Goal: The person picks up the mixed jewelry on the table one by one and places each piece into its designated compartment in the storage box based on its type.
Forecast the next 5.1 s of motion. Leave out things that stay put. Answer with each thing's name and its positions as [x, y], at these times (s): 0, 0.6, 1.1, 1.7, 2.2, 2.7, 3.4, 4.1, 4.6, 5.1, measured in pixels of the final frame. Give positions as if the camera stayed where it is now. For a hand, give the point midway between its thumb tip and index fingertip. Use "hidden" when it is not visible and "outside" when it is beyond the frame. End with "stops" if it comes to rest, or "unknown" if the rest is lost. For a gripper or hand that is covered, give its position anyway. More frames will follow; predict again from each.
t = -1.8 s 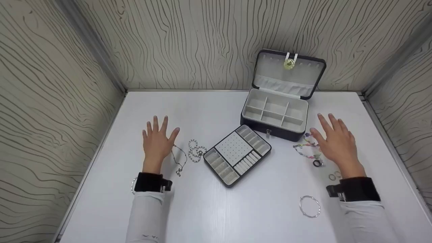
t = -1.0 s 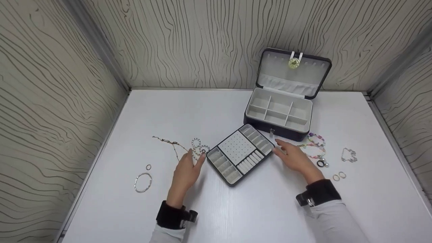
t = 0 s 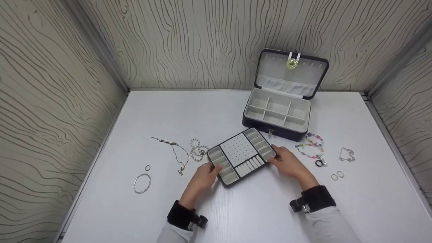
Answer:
pearl stud earring: [325, 165] [325, 165] [325, 165] hidden hidden hidden [291, 146] [255, 158] [252, 159] [250, 159]
left hand: [225, 174] [224, 162] [219, 160] stops
right hand: [275, 156] [275, 169] [277, 176] [307, 166] [331, 166] [332, 169] [295, 153] [259, 163] [256, 165] [255, 165]

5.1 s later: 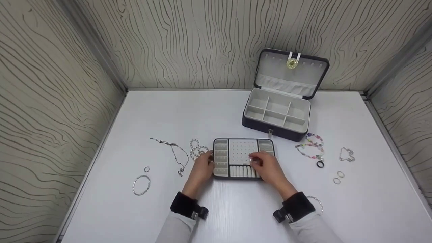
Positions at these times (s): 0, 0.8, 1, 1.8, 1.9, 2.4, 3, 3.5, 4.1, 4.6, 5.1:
pearl stud earring: [322, 159] [322, 159] hidden hidden hidden [321, 153] [273, 158] [258, 158] [256, 158] stops
right hand: [255, 166] [284, 162] [307, 159] [325, 165] [324, 165] [324, 158] [277, 164] [263, 164] [261, 163] [259, 166] [259, 167]

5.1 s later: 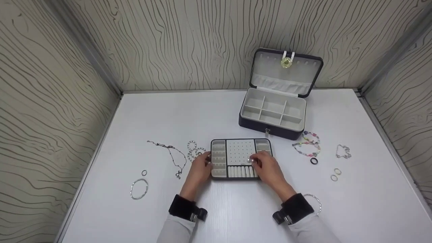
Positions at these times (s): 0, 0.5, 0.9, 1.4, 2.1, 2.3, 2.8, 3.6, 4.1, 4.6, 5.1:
black ring: [314, 161] [314, 161] [314, 161] [314, 161] [312, 162] [310, 162] [307, 153] [291, 152] [267, 163] [256, 168] [255, 170]
right hand: [257, 167] [268, 166] [304, 158] [320, 165] [317, 172] [317, 171] [312, 162] [295, 157] [271, 168] [260, 175] [259, 177]

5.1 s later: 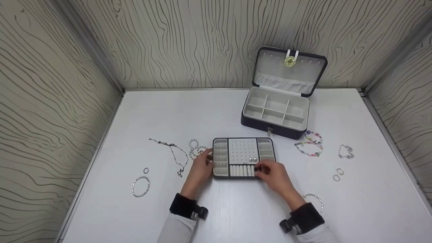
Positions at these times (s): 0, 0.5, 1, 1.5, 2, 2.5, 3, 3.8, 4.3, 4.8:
right hand: [260, 176] [260, 175] [260, 176] [259, 177] [269, 171] [313, 162] [347, 174] [346, 178] [346, 180] [343, 173]

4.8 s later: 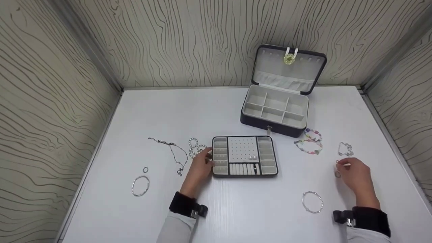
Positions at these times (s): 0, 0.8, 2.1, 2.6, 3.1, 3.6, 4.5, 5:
thin gold ring: [337, 163] [278, 160] [252, 166] stops
right hand: [343, 171] [285, 163] [257, 171] [256, 172] [256, 174] [256, 174] [257, 173] [303, 166]

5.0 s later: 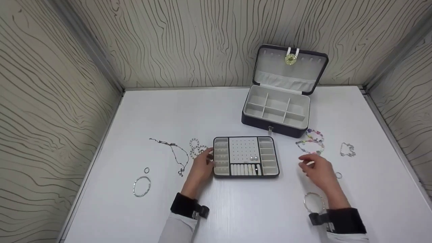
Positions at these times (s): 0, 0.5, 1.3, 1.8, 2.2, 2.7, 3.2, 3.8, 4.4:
thin gold ring: [338, 175] [338, 175] [337, 174] [333, 175] [317, 172] [288, 165] [260, 167] [250, 168] [249, 169]
right hand: [305, 167] [345, 174] [343, 179] [339, 179] [323, 176] [294, 170] [266, 173] [256, 173] [254, 175]

